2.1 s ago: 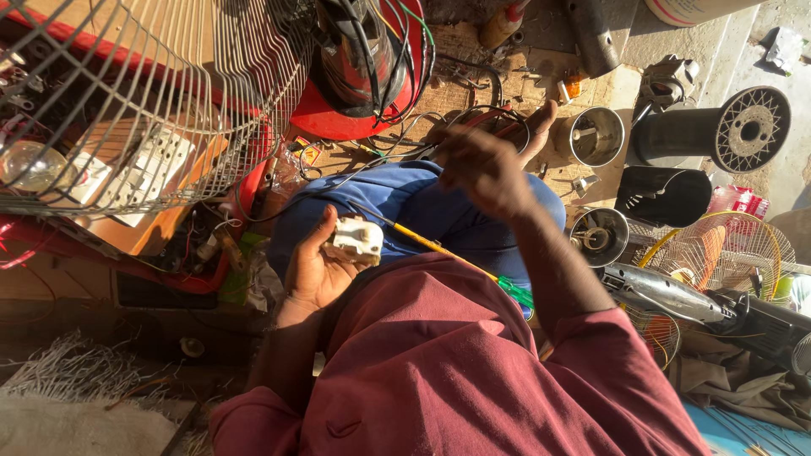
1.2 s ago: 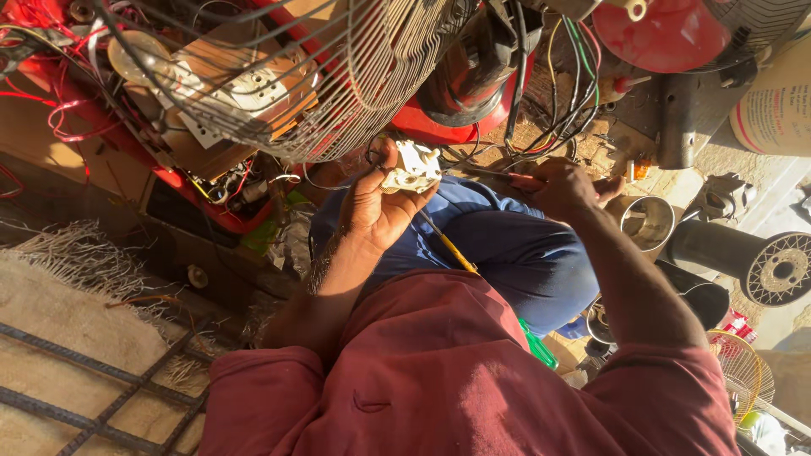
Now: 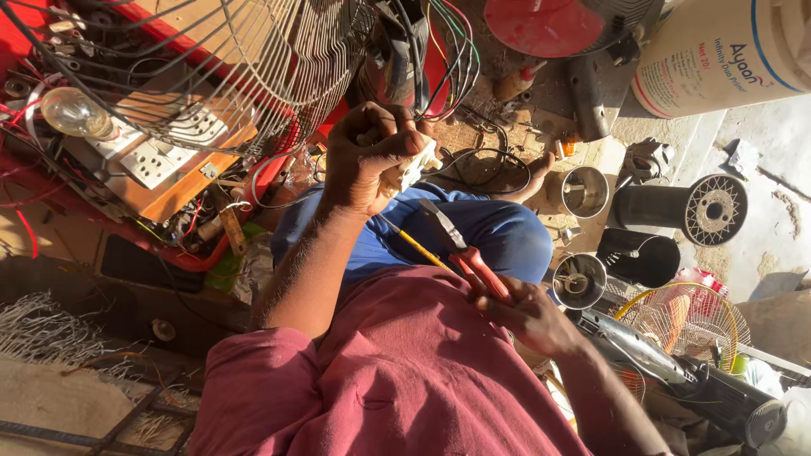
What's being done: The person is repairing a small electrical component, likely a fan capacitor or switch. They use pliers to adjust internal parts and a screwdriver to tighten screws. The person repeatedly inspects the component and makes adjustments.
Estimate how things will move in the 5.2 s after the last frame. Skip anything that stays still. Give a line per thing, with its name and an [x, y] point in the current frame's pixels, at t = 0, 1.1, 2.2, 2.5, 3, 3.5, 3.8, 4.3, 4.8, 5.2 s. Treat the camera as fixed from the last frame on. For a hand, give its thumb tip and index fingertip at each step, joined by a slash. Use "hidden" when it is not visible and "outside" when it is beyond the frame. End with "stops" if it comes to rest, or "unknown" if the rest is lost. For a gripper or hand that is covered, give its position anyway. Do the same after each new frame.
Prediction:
white plastic fan gearbox: [416, 161] [427, 154] [416, 147] [418, 153] [398, 144] [386, 116] [396, 125] [400, 132] [387, 115] [386, 117]
red-handled pliers: [465, 253] [464, 236] [462, 233] [463, 232] [454, 241] [467, 224] [454, 216] [443, 226] [453, 206] [466, 216]
left hand: [415, 146]/[387, 141] [426, 116]/[400, 125] [405, 99]/[414, 89] [412, 110]/[403, 115] [385, 105]/[388, 86] [351, 82]/[372, 79] [373, 95]/[387, 95] [392, 110]/[373, 104] [365, 75]/[381, 79] [360, 83]/[381, 85]
right hand: [479, 305]/[471, 290] [484, 308]/[473, 309] [488, 313]/[468, 292] [486, 313]/[462, 291] [481, 317]/[467, 305] [484, 295]/[472, 284] [474, 289]/[461, 278] [468, 307]/[441, 284] [463, 267]/[457, 260] [484, 295]/[472, 278]

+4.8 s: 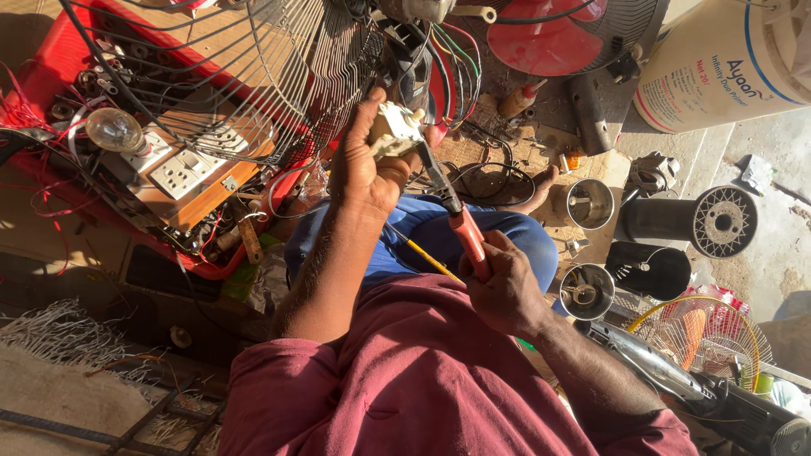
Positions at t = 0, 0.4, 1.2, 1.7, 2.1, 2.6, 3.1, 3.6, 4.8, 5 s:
white plastic fan gearbox: [395, 132] [395, 132] [386, 132] [396, 133] [388, 147] [384, 146] [391, 148] [396, 154] [415, 162] [420, 158]
red-handled pliers: [460, 218] [473, 228] [447, 224] [436, 216] [472, 233] [504, 284] [504, 285] [504, 283] [459, 210] [485, 209]
left hand: [375, 94]/[390, 99] [370, 102]/[390, 103] [351, 112]/[365, 95] [369, 119]/[387, 104] [355, 130]/[371, 118] [341, 132]/[358, 119] [354, 119]/[408, 144] [370, 123]/[410, 150] [402, 133]/[414, 150] [401, 132]/[409, 143]
right hand: [471, 278]/[465, 272] [492, 306]/[480, 289] [477, 309]/[449, 267] [476, 300]/[438, 251] [510, 310]/[489, 281] [530, 319]/[532, 315] [547, 312]/[553, 305] [531, 316]/[532, 324] [479, 243]/[466, 246] [485, 248]/[464, 247]

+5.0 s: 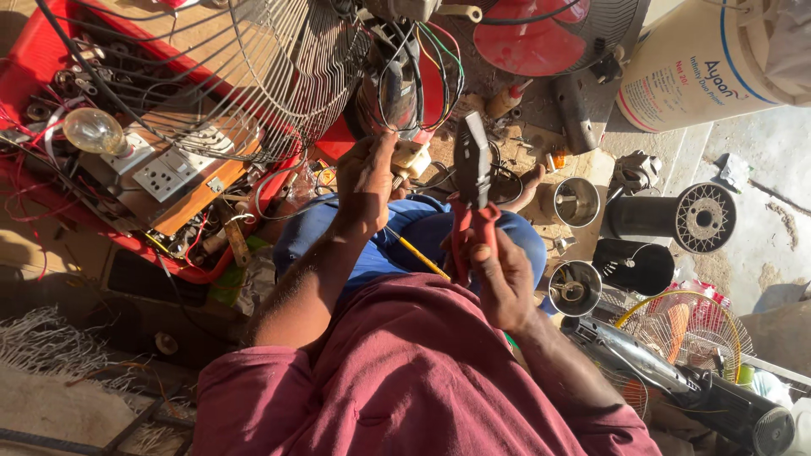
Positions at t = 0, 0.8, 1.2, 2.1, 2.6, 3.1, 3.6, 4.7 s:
white plastic fan gearbox: [409, 158] [406, 163] [410, 158] [416, 164] [409, 152] [409, 162] [396, 164] [393, 170]
red-handled pliers: [474, 208] [449, 211] [498, 223] [490, 228] [507, 251] [454, 244] [448, 247] [443, 245]
left hand: [389, 132]/[398, 143] [393, 129]/[405, 145] [384, 133]/[404, 131] [386, 138]/[394, 134] [379, 130]/[398, 124] [391, 157]/[385, 144] [393, 167]/[396, 150] [383, 165]/[391, 143]
right hand: [475, 247]/[454, 247] [470, 241]/[455, 240] [497, 270]/[488, 269] [495, 280]/[492, 272] [530, 300]/[521, 288] [487, 311]/[471, 278] [482, 304]/[454, 269] [467, 308]/[446, 279]

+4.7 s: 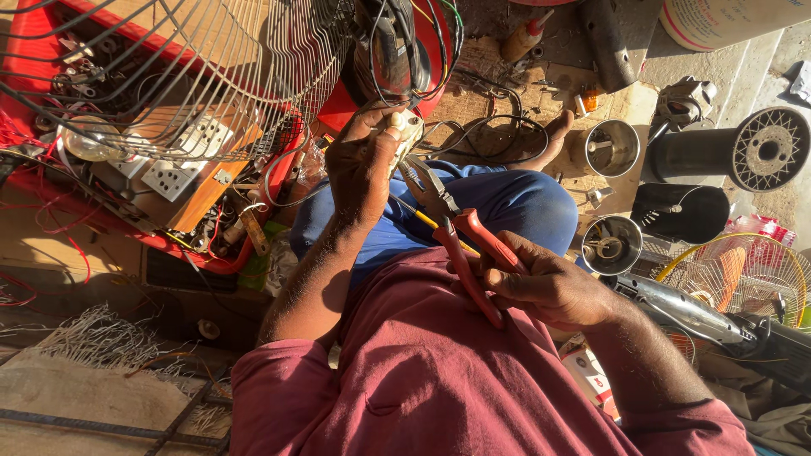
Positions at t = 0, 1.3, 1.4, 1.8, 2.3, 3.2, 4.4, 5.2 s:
white plastic fan gearbox: [403, 137] [398, 154] [401, 155] [412, 158] [419, 165] [367, 178] stops
red-handled pliers: [456, 227] [454, 223] [485, 206] [509, 233] [467, 223] stops
long yellow screwdriver with green handle: [437, 228] [437, 228] [437, 228] [437, 228] [464, 249] [418, 241] [376, 245] [278, 243]
left hand: [392, 133]/[398, 108] [372, 138]/[382, 113] [379, 129]/[398, 115] [374, 115]/[431, 132] [395, 127]/[427, 128] [354, 151]/[365, 151] [352, 145]/[363, 148] [358, 150]/[362, 146]
right hand: [494, 277]/[470, 246] [489, 314]/[449, 246] [510, 297]/[487, 231] [532, 258]/[527, 258] [538, 298]/[535, 283] [571, 272]/[568, 247] [577, 294]/[571, 266] [582, 283]/[571, 254]

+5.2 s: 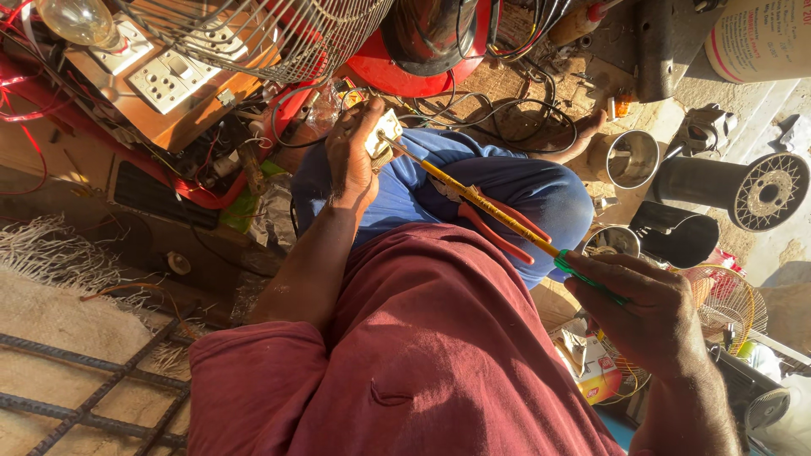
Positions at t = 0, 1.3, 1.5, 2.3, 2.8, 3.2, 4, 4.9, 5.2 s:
white plastic fan gearbox: [383, 134] [356, 138] [358, 143] [343, 152] [358, 152] [355, 153] [363, 162] [347, 168] [365, 170]
long yellow screwdriver with green handle: hidden hidden hidden [420, 225] [412, 211] [410, 199] [424, 223] [390, 197] [446, 197]
left hand: [374, 103]/[377, 100] [336, 95]/[339, 93] [351, 99]/[348, 102] [333, 113]/[336, 115] [353, 103]/[343, 109] [343, 106]/[338, 115] [359, 116]/[361, 131] [353, 122]/[364, 135] [378, 130]/[383, 133]
right hand: [574, 287]/[571, 257] [555, 283]/[551, 260] [553, 281]/[550, 261] [517, 289]/[516, 255] [558, 301]/[552, 264] [548, 294]/[545, 262] [576, 301]/[575, 266] [557, 271]/[552, 241] [603, 281]/[596, 245]

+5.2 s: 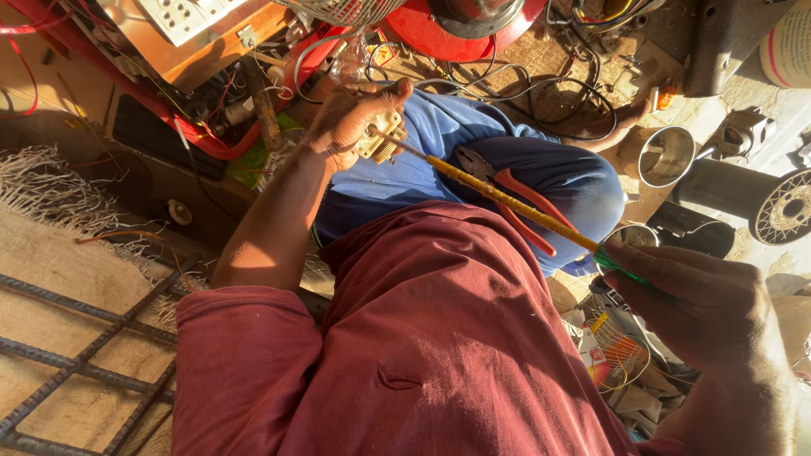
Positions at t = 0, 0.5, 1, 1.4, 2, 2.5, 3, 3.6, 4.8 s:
white plastic fan gearbox: [381, 136] [381, 141] [383, 140] [381, 140] [380, 141] [379, 143] [381, 145] [341, 135] [389, 93]
long yellow screwdriver with green handle: [520, 209] [523, 203] [525, 206] [522, 210] [522, 209] [522, 205] [527, 197] [453, 178] [500, 189]
left hand: [401, 93]/[404, 96] [422, 105]/[406, 118] [422, 104]/[380, 116] [425, 109]/[378, 118] [419, 109]/[384, 123] [421, 110]/[381, 118] [421, 117]/[413, 120] [375, 102]/[375, 112] [386, 12]/[407, 36]
right hand: [615, 282]/[615, 245] [611, 268]/[611, 229] [618, 279]/[615, 243] [612, 281]/[610, 244] [612, 280]/[610, 243] [613, 274]/[613, 238] [626, 259]/[619, 221] [541, 237]/[533, 206] [568, 262]/[568, 235]

